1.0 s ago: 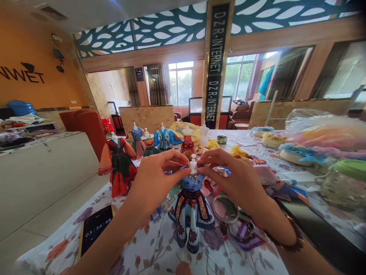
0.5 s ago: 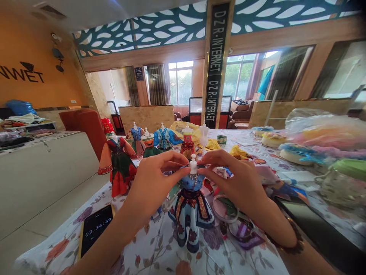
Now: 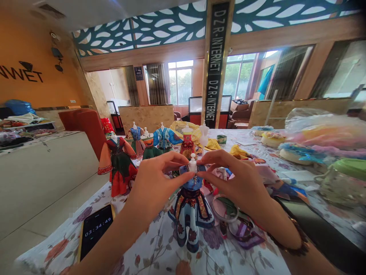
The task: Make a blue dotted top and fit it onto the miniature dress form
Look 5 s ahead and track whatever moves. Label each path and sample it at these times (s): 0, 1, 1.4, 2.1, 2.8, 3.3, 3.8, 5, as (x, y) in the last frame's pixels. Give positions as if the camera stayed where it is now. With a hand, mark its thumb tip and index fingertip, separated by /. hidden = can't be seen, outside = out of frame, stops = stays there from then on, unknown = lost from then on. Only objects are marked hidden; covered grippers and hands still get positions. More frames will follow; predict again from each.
roll of white tape: (225, 208) (225, 208) (225, 208) (225, 208) (225, 208) (225, 208) (225, 209) (238, 203)
red-handled scissors: hidden hidden hidden (261, 225) (261, 225) (261, 225) hidden (260, 212)
tiny silver necklace: (193, 176) (193, 176) (193, 178) (195, 224) (196, 257) (196, 267) (196, 267) hidden
left hand: (196, 171)/(190, 166) (193, 178)/(189, 165) (193, 177)/(189, 165) (159, 211)/(158, 210) (181, 260)/(191, 269) (174, 267)/outside (177, 259)/(185, 259) (242, 215)/(240, 216)
right hand: (199, 173)/(201, 164) (202, 168)/(201, 163) (203, 169)/(201, 164) (203, 271)/(203, 269) (206, 274)/outside (237, 222)/(227, 216) (238, 214)/(234, 216) (262, 217)/(259, 215)

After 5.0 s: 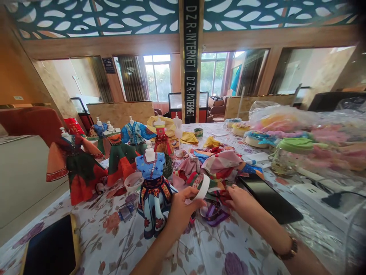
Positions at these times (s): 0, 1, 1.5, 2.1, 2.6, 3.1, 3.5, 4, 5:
roll of white tape: (199, 188) (193, 189) (193, 192) (190, 192) (186, 194) (183, 195) stops
red-handled scissors: (225, 194) (212, 190) (214, 192) (218, 190) (216, 190) (212, 204) (210, 211) stops
small strip of white tape: hidden hidden hidden hidden (198, 195) (192, 186) (194, 188) (197, 190) (197, 189)
left hand: (206, 199)/(204, 201) (197, 204)/(200, 201) (200, 207)/(202, 204) (196, 202)/(196, 191) (193, 200)/(195, 195) (187, 193)/(188, 191) (188, 194)/(190, 192) (192, 197)/(193, 189) (192, 197)/(192, 188)
right hand: (229, 198)/(226, 197) (203, 193)/(209, 192) (204, 193)/(209, 192) (203, 194)/(212, 190) (202, 192)/(208, 190) (204, 209)/(214, 211) (203, 219)/(217, 217) (202, 217)/(218, 216) (201, 218)/(216, 218)

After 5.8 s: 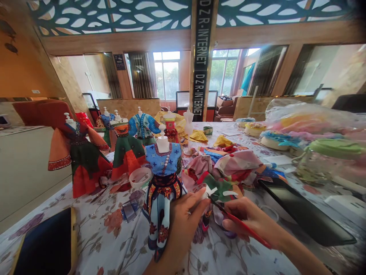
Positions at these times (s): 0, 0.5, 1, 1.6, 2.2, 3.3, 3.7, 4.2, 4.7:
roll of white tape: (200, 199) (199, 198) (199, 199) (204, 202) (203, 206) (203, 210) stops
red-handled scissors: (233, 218) (233, 217) (231, 219) (231, 214) (230, 202) (222, 199) (221, 199) (224, 204) (225, 205)
small strip of white tape: (213, 190) (213, 190) (208, 189) hidden hidden (205, 193) (208, 198) (204, 194) (205, 195)
left hand: (206, 199)/(206, 188) (206, 199)/(206, 188) (206, 198)/(206, 187) (206, 198)/(207, 187) (207, 203)/(210, 199) (203, 196)/(204, 197) (201, 194)/(202, 196) (199, 196)/(201, 197) (199, 197)/(201, 198)
right hand: (220, 228)/(239, 228) (219, 227)/(239, 229) (216, 224)/(236, 225) (218, 209)/(230, 213) (224, 204)/(229, 203) (226, 204)/(220, 201) (224, 205)/(219, 200) (220, 210)/(222, 208) (221, 212)/(227, 212)

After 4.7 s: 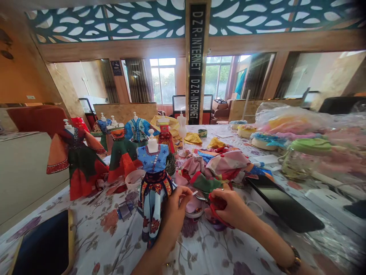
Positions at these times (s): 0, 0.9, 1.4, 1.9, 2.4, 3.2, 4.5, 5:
red-handled scissors: (214, 202) (215, 208) (215, 204) (214, 198) (214, 199) hidden (237, 207) (237, 207)
left hand: (190, 194)/(192, 196) (191, 195)/(193, 197) (192, 195)/(193, 197) (196, 194)/(187, 190) (196, 196)/(187, 189) (205, 206)/(196, 192) (179, 268)/(175, 234) (146, 266)/(155, 248)
right hand: (211, 208)/(215, 208) (212, 210)/(220, 213) (215, 207)/(220, 211) (219, 201)/(215, 200) (219, 200)/(213, 200) unknown

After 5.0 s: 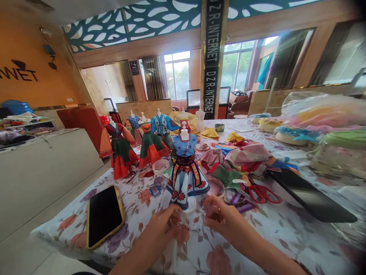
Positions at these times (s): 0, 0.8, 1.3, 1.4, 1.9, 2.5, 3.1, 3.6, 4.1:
tiny silver necklace: (193, 231) (192, 230) (186, 206) (185, 200) (176, 159) (179, 138) stops
left hand: (177, 226)/(183, 215) (181, 232)/(189, 222) (172, 207)/(177, 205) (171, 198)/(175, 196) (164, 154)/(162, 148) (168, 130)/(174, 124) (172, 128)/(178, 124) stops
right hand: (207, 221)/(203, 212) (207, 234)/(195, 216) (202, 207)/(195, 193) (202, 196)/(195, 183) (196, 148)/(191, 133) (197, 131)/(192, 114) (194, 126)/(186, 114) (192, 125)/(180, 116) (191, 125)/(179, 117)

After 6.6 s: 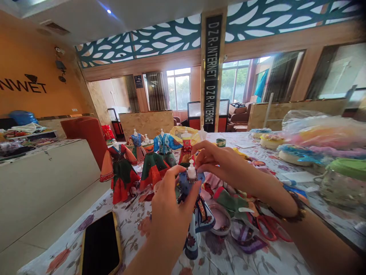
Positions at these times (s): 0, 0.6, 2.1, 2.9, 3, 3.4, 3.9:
left hand: (196, 182)/(186, 171) (201, 187)/(187, 168) (197, 176)/(189, 165) (195, 173)/(188, 164) (196, 173)/(189, 164) (196, 172)/(189, 162) (198, 170)/(190, 161)
right hand: (200, 165)/(191, 155) (201, 166)/(193, 157) (204, 170)/(192, 159) (203, 169)/(196, 156) (204, 165)/(199, 155) (205, 165)/(206, 170) (204, 164)/(202, 171)

